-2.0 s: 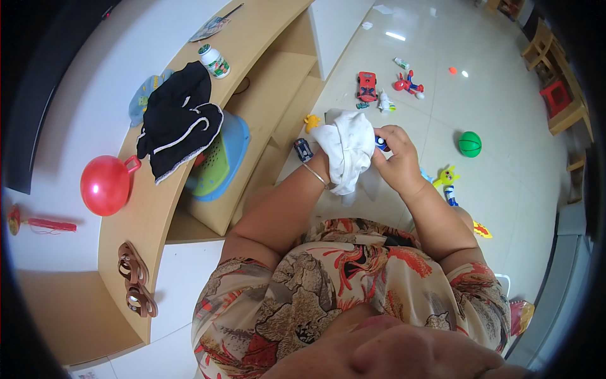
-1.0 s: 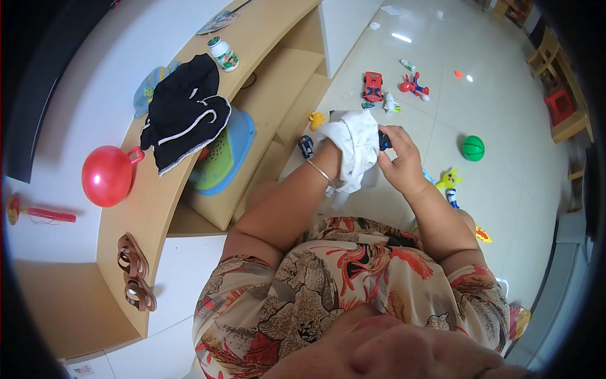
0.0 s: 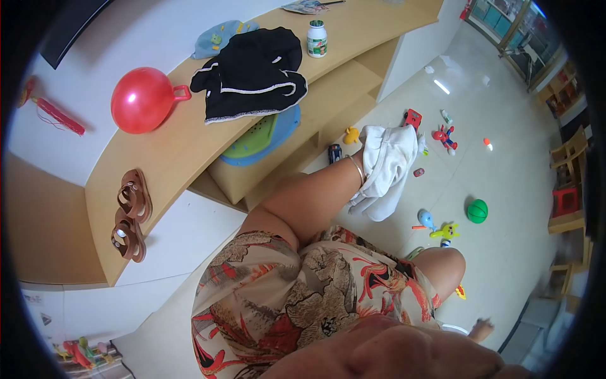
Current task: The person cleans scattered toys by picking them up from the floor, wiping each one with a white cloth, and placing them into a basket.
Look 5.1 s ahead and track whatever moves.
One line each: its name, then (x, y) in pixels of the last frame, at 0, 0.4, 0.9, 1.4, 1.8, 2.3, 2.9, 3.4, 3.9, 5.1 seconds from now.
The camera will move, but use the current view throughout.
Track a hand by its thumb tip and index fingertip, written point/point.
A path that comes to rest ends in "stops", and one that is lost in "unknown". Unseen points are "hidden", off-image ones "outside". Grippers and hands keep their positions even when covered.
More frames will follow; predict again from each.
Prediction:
white cloth: (386, 166) (388, 174) (373, 151) (340, 127) (379, 146) (409, 140) (410, 132) (398, 141) (406, 167) (411, 173)
orange stick: (419, 227) (419, 227) (419, 227) (419, 227) (419, 227) (419, 227) (428, 239) (453, 130) hidden (430, 168)
left hand: (405, 158)/(410, 148) (402, 159)/(410, 147) (392, 149)/(396, 139) (364, 122)/(361, 113) (389, 134)/(387, 144) (424, 151)/(412, 155) (430, 147)/(422, 148) (420, 137)/(414, 136) (420, 183)/(417, 178) (428, 168)/(430, 159)
right hand: (485, 317)/(487, 320) (451, 333)/(447, 337) (449, 330)/(446, 333) (497, 305)/(496, 307) (445, 224)/(450, 221) (416, 224)/(413, 229) (422, 223)/(420, 228) (459, 142)/(451, 141) (432, 174)/(422, 180) (440, 175)/(436, 173)

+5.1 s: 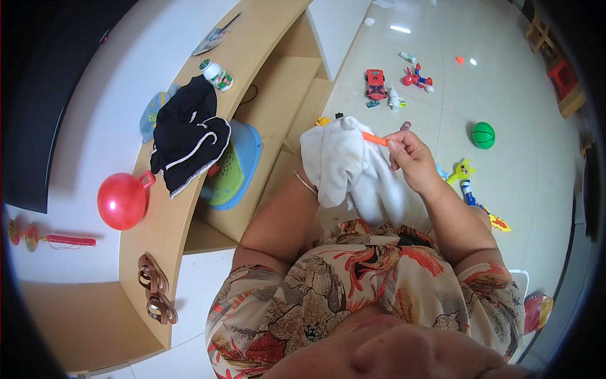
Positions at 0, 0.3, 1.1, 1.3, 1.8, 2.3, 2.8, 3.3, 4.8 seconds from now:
white cloth: (346, 163) (343, 163) (346, 162) (353, 166) (351, 166) (350, 164) (352, 163) (332, 163) (331, 164)
orange stick: (377, 140) (384, 139) (387, 140) (392, 139) (395, 146) (384, 159) (377, 154) (369, 148) hidden
left hand: (364, 147)/(361, 136) (367, 150)/(364, 141) (370, 151)/(367, 147) (371, 148)/(381, 149) (375, 160)/(370, 154) (374, 169)/(372, 164) (375, 167)/(371, 157) (359, 150)/(355, 142) (340, 150)/(335, 145)
right hand: (389, 144)/(385, 143) (399, 139)/(394, 134) (394, 147)/(394, 140) (388, 147)/(386, 138) (390, 148)/(387, 145) (376, 162)/(370, 151) (384, 155)/(376, 168) (376, 161)/(371, 164) (484, 254)/(480, 254)

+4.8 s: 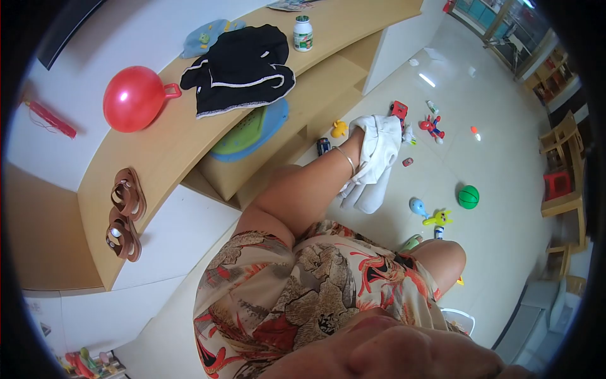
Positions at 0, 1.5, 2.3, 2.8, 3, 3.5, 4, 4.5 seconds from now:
white cloth: (376, 156) (390, 159) (395, 150) (381, 150) (389, 154) (395, 188) (390, 192) (395, 201)
light blue toy whale: (418, 206) (418, 206) (412, 205) (433, 122) (441, 131) (445, 165) (436, 169) (438, 174)
left hand: (389, 149)/(387, 143) (399, 158)/(395, 154) (408, 146)/(401, 148) (399, 146)/(391, 140) (414, 154)/(408, 145) (423, 183)/(421, 186) (406, 195)/(400, 193) (416, 195)/(412, 192)
right hand: (443, 292)/(438, 291) (433, 194)/(445, 196) (407, 206)/(417, 203) (448, 125)/(434, 113) (459, 132)/(443, 120) (457, 170)/(447, 148) (436, 160)/(441, 152) (453, 172)/(440, 150)

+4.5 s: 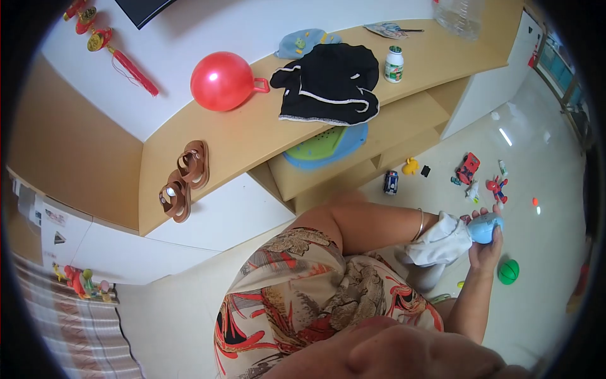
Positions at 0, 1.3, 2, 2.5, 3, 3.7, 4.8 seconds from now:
white cloth: (439, 244) (451, 221) (448, 219) (445, 213) (442, 209) stops
light blue toy whale: (484, 228) (452, 214) (485, 228) (492, 220) (505, 240) (503, 234) (491, 225)
left hand: (460, 244)/(458, 241) (458, 237)/(462, 227) (465, 231)/(474, 222) (465, 231)/(471, 227) (456, 222)/(460, 216) (456, 219)/(461, 205) (470, 200)/(471, 207)
right hand: (498, 230)/(493, 206) (490, 218)/(463, 213) (489, 218)/(460, 219) (470, 219)/(466, 213) (465, 229)/(462, 222) (452, 232)/(467, 218) (454, 232)/(476, 216)

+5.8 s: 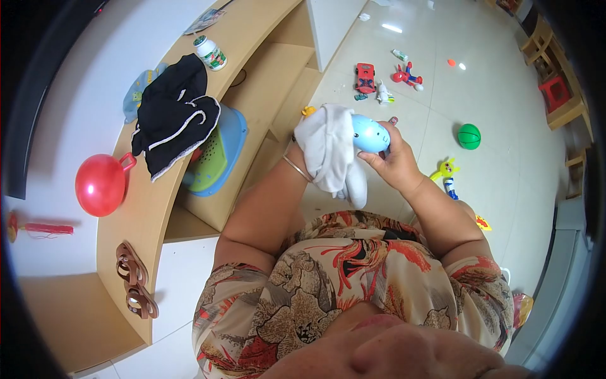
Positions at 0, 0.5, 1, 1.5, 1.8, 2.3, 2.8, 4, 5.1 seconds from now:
white cloth: (328, 148) (325, 151) (323, 151) (322, 153) (327, 146) (335, 154) (333, 152) (343, 154) (347, 156)
light blue toy whale: (369, 135) (372, 141) (369, 142) (367, 141) (372, 139) (379, 143) (374, 142) (375, 134) (490, 281)
left hand: (348, 129)/(352, 123) (350, 140)/(356, 127) (338, 126)/(353, 123) (348, 147)/(354, 133) (360, 134)/(369, 131) (348, 131)/(368, 126) (355, 139)/(364, 118) (366, 136)/(372, 136) (362, 155)/(354, 147)
right hand: (361, 157)/(375, 125) (363, 161)/(380, 128) (363, 163)/(377, 130) (364, 161)/(370, 137) (398, 132)/(367, 153) (407, 130)/(367, 158) (398, 130)/(369, 153) (381, 134)/(373, 150) (489, 275)/(483, 283)

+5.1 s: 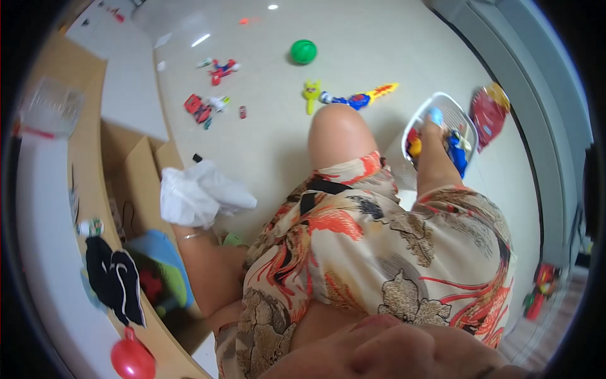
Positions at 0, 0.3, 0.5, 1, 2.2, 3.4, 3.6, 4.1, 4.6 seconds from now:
white cloth: (199, 193) (204, 194) (204, 194) (205, 194) (222, 215) (175, 219) (177, 215) (162, 229) (190, 211)
light blue toy whale: (435, 117) (423, 123) (422, 122) (424, 116) hidden hidden hidden hidden hidden
yellow bunny rattle: (312, 93) (312, 93) (312, 93) (312, 93) (321, 113) (221, 104) (232, 126) (240, 144) (252, 157)
left hand: (205, 181)/(197, 182) (203, 182)/(195, 182) (203, 182)/(196, 181) (202, 181)/(195, 178) (215, 205)/(209, 197) (181, 200)/(167, 195) (180, 197)/(164, 184) (163, 209)/(156, 203) (203, 222)/(195, 212)
right hand: (428, 115)/(432, 125) (422, 120)/(422, 127) (426, 119)/(419, 122) (425, 117)/(423, 120) (313, 129)/(313, 120) (206, 150)/(207, 154) (217, 167)/(217, 172) (224, 177)/(229, 183) (235, 186)/(240, 189)

